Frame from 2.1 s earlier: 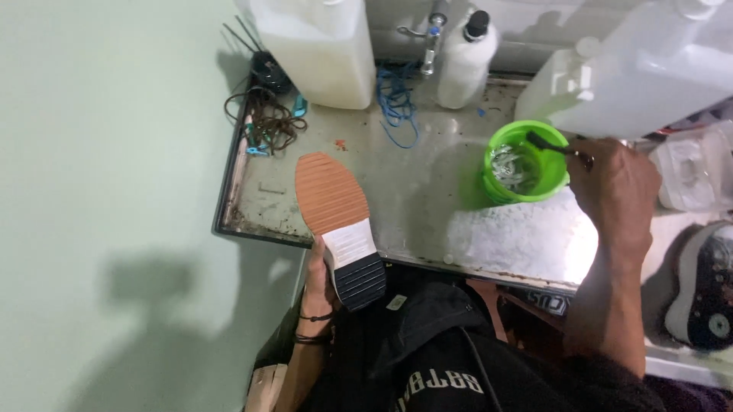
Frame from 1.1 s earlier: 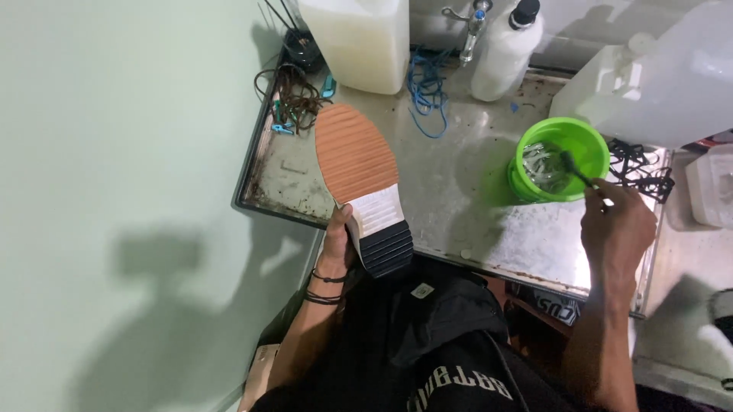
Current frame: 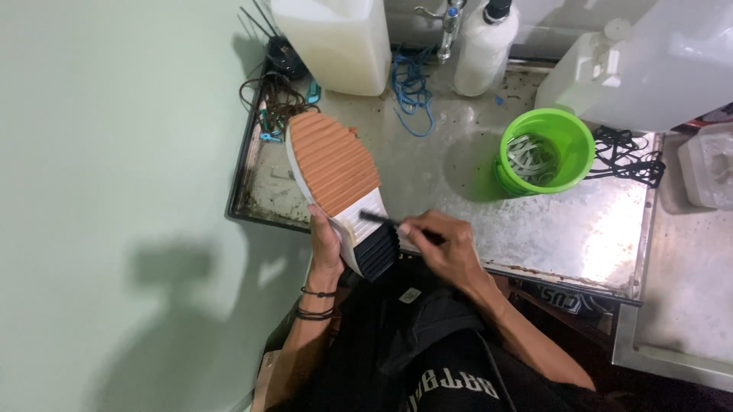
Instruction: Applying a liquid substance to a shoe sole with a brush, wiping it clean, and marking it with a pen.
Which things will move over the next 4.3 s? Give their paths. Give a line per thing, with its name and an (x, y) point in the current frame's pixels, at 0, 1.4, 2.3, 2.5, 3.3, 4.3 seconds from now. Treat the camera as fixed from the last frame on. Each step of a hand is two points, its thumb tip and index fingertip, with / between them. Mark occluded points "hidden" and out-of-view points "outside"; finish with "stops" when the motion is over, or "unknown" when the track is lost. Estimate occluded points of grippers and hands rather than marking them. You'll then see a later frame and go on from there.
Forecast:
sneaker with orange, white and black sole: (345, 198) (342, 187) (352, 187) (354, 188) (358, 191) (364, 190)
small black brush: (395, 224) (551, 161) (396, 210) (392, 213) (405, 208) (406, 213)
left hand: (309, 201)/(326, 175) (332, 193)/(326, 169) (321, 197)/(336, 173) (325, 194)/(340, 170) (324, 196)/(344, 173) (337, 194)/(358, 174)
right hand: (404, 229)/(403, 229) (558, 169)/(551, 164) (401, 209)/(395, 208) (397, 216)/(394, 215) (415, 209)/(409, 207) (410, 215)/(410, 216)

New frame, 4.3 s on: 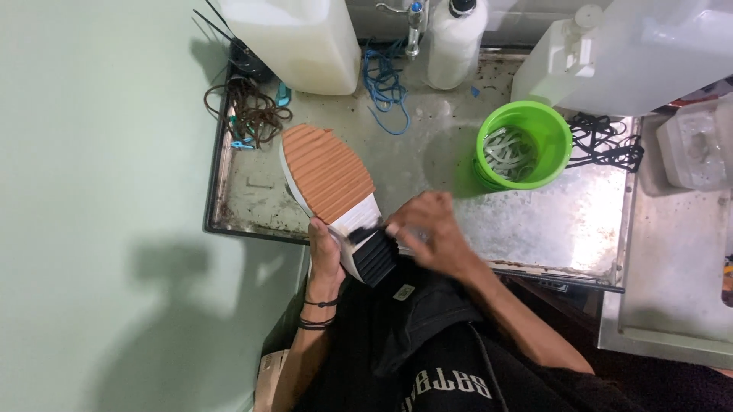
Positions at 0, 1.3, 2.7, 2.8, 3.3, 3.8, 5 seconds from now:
sneaker with orange, white and black sole: (340, 205) (337, 204) (351, 198) (350, 200) (339, 199) (330, 205) (318, 213)
small black brush: (384, 228) (391, 223) (373, 221) (398, 200) hidden hidden hidden
left hand: (311, 214)/(333, 187) (304, 220)/(317, 188) (325, 207)/(342, 181) (314, 210)/(334, 181) (304, 204)/(319, 174) (294, 223)/(314, 188) (283, 229)/(294, 205)
right hand: (388, 230)/(389, 230) (399, 222)/(401, 225) (379, 219)/(378, 219) (403, 201)/(403, 202) (530, 164)/(526, 168) (553, 160)/(548, 184) unknown

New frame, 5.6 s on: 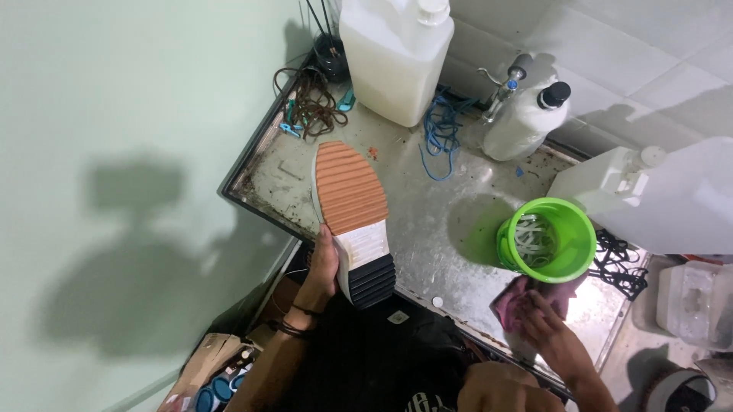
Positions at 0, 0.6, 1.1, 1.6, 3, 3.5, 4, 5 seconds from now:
sneaker with orange, white and black sole: (355, 224) (355, 220) (375, 225) (364, 216) (358, 220) (362, 226) (359, 228) (353, 226)
small black brush: hidden (425, 246) (422, 238) (425, 230) (384, 247) (386, 260) (387, 258) (414, 236)
left hand: (319, 219)/(333, 206) (339, 217)/(345, 202) (352, 214)/(371, 199) (339, 215)/(357, 195) (331, 218)/(351, 200) (334, 225)/(353, 205) (330, 227)/(347, 203) (327, 224)/(346, 204)
right hand: (542, 328)/(529, 320) (433, 250)/(431, 243) (423, 240)/(416, 240) (423, 237)/(418, 236) (398, 246)/(395, 245) (403, 259)/(401, 260) (403, 259)/(406, 266) (415, 246)/(415, 247)

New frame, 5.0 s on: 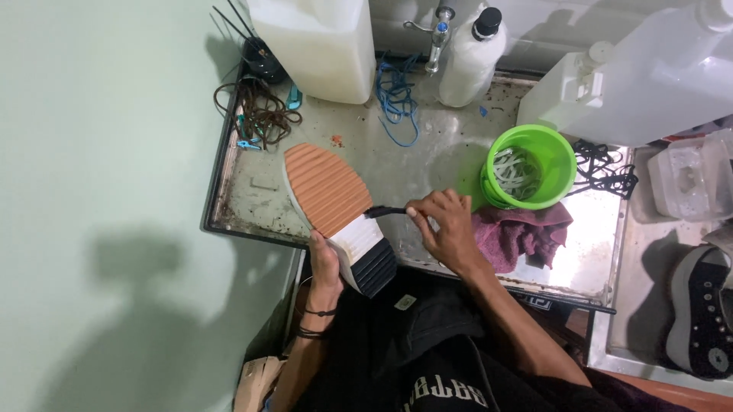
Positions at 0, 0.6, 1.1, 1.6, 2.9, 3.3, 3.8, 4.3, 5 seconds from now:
sneaker with orange, white and black sole: (340, 220) (341, 221) (339, 222) (333, 216) (345, 226) (352, 228) (328, 230) (313, 255) (294, 269)
small black brush: (401, 211) (400, 213) (374, 246) (379, 245) (407, 237) (427, 210) (481, 213) (446, 218) (436, 245)
left hand: (313, 227)/(327, 201) (310, 222)/(321, 200) (306, 223)/(319, 200) (303, 217)/(313, 194) (318, 232)/(323, 206) (324, 230)/(331, 205) (290, 219)/(298, 207) (271, 268)/(305, 234) (249, 272)/(284, 244)
right hand: (404, 220)/(405, 220) (402, 222)/(406, 224) (384, 244)/(387, 245) (391, 245)/(391, 246) (412, 238)/(413, 238) (437, 213)/(435, 216) (488, 215)/(482, 215) (454, 221)/(450, 222) (441, 251)/(438, 248)

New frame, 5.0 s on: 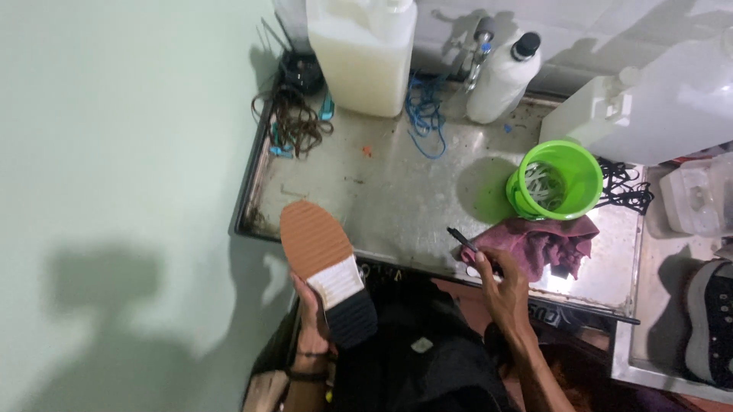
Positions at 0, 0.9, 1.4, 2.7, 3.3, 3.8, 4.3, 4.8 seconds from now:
sneaker with orange, white and black sole: (330, 271) (328, 258) (348, 221) (397, 221) (382, 213) (356, 216) (348, 218) (351, 220)
small black brush: (473, 248) (455, 249) (402, 229) (426, 231) (405, 230) (387, 219) (393, 214) (374, 246)
left hand: (289, 272)/(318, 247) (287, 262)/(318, 238) (316, 227)/(327, 200) (374, 228)/(377, 208) (356, 218)/(374, 199) (329, 217)/(346, 197) (318, 224)/(337, 202) (325, 227)/(340, 202)
right hand: (480, 254)/(475, 252) (461, 258)/(456, 254) (408, 232)/(405, 225) (435, 229)/(439, 228) (416, 226)/(420, 225) (395, 221)/(399, 220) (392, 223)/(397, 221) (379, 244)/(386, 243)

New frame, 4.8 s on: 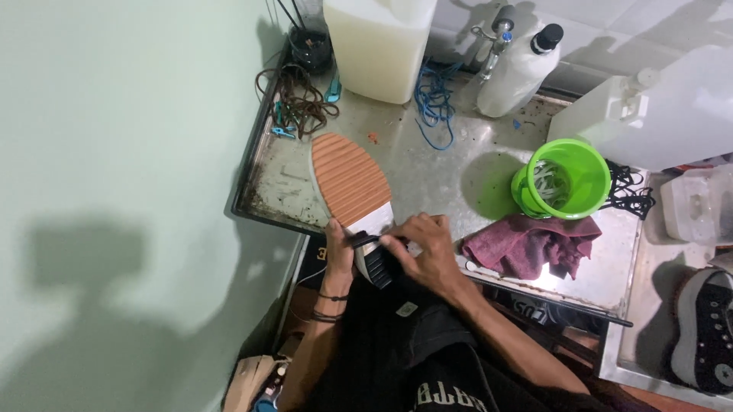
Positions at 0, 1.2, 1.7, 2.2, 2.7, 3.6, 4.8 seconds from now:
sneaker with orange, white and black sole: (359, 211) (398, 215) (395, 216) (394, 220) (402, 216) (382, 210) (398, 207)
small black brush: (381, 238) (421, 233) (446, 223) (426, 247) (445, 242) (439, 242) (423, 240)
left hand: (332, 215)/(347, 191) (374, 213)/(385, 194) (369, 218)/(385, 197) (370, 222)/(387, 199) (381, 216)/(394, 194) (358, 213)/(372, 186) (376, 207)/(384, 186)
right hand: (387, 237)/(394, 236) (430, 229)/(436, 228) (448, 227)/(451, 227) (434, 246)/(437, 246) (453, 244)/(455, 245) (444, 244)/(449, 245) (435, 235)/(440, 237)

